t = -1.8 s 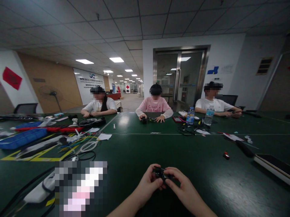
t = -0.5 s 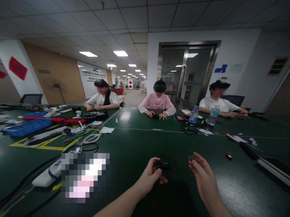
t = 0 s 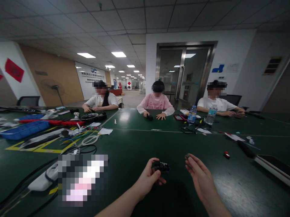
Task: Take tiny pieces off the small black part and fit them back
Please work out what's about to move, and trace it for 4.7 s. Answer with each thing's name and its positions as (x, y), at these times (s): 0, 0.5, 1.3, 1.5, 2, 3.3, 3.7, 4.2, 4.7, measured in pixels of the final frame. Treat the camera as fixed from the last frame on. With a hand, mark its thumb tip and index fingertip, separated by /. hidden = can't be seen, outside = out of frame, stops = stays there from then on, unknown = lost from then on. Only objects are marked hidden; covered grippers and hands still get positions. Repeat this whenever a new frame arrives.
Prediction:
small black plastic part: (161, 166) (162, 166) (161, 168) (161, 168) (161, 170) (160, 171) (158, 175) stops
tiny dark metallic piece: (187, 157) (170, 165) (164, 169) (164, 169) (164, 171) (162, 172) (160, 175) stops
left hand: (161, 170)/(159, 161) (162, 170)/(159, 162) (161, 170)/(159, 163) (162, 172)/(159, 163) (165, 176)/(160, 164) (159, 180)/(159, 163) (157, 185)/(158, 169) (155, 182)/(158, 169) (155, 182)/(158, 169)
right hand: (189, 157)/(187, 155) (171, 168)/(169, 162) (168, 176)/(164, 161) (168, 175)/(165, 162) (168, 177)/(166, 164) (165, 178)/(163, 166) (165, 182)/(161, 169) (165, 183)/(161, 172) (165, 183)/(160, 174)

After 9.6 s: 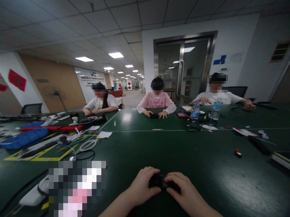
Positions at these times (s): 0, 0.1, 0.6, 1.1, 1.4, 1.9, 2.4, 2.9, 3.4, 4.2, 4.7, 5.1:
small black plastic part: (161, 181) (161, 181) (160, 181) (159, 180) (160, 181) (160, 182) (160, 181) (160, 181) (160, 178) (159, 174) stops
tiny dark metallic piece: (164, 183) (164, 183) (165, 183) (165, 182) (165, 183) (166, 183) (165, 183) (165, 183) (170, 176) (186, 162) (184, 164) (180, 166)
right hand: (169, 189)/(164, 183) (169, 189)/(164, 183) (169, 190)/(164, 183) (168, 187)/(164, 181) (168, 189)/(164, 182) (167, 188)/(164, 181) (168, 188)/(163, 181) (168, 188)/(164, 182) (172, 180)/(169, 174) (183, 166)/(184, 158) (182, 167)/(182, 160) (178, 170)/(179, 161)

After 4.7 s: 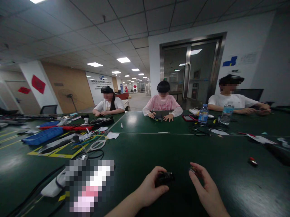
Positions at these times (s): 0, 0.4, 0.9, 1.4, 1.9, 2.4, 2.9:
small black plastic part: (166, 177) (166, 178) (166, 182) stops
tiny dark metallic piece: (192, 169) (188, 171) (172, 184) stops
left hand: (167, 191)/(167, 174) (167, 192)/(167, 173) (169, 195)/(170, 177) stops
right hand: (190, 172)/(190, 164) (186, 175)/(186, 166) (174, 189)/(171, 183) (175, 193)/(170, 179) (176, 191)/(170, 178) stops

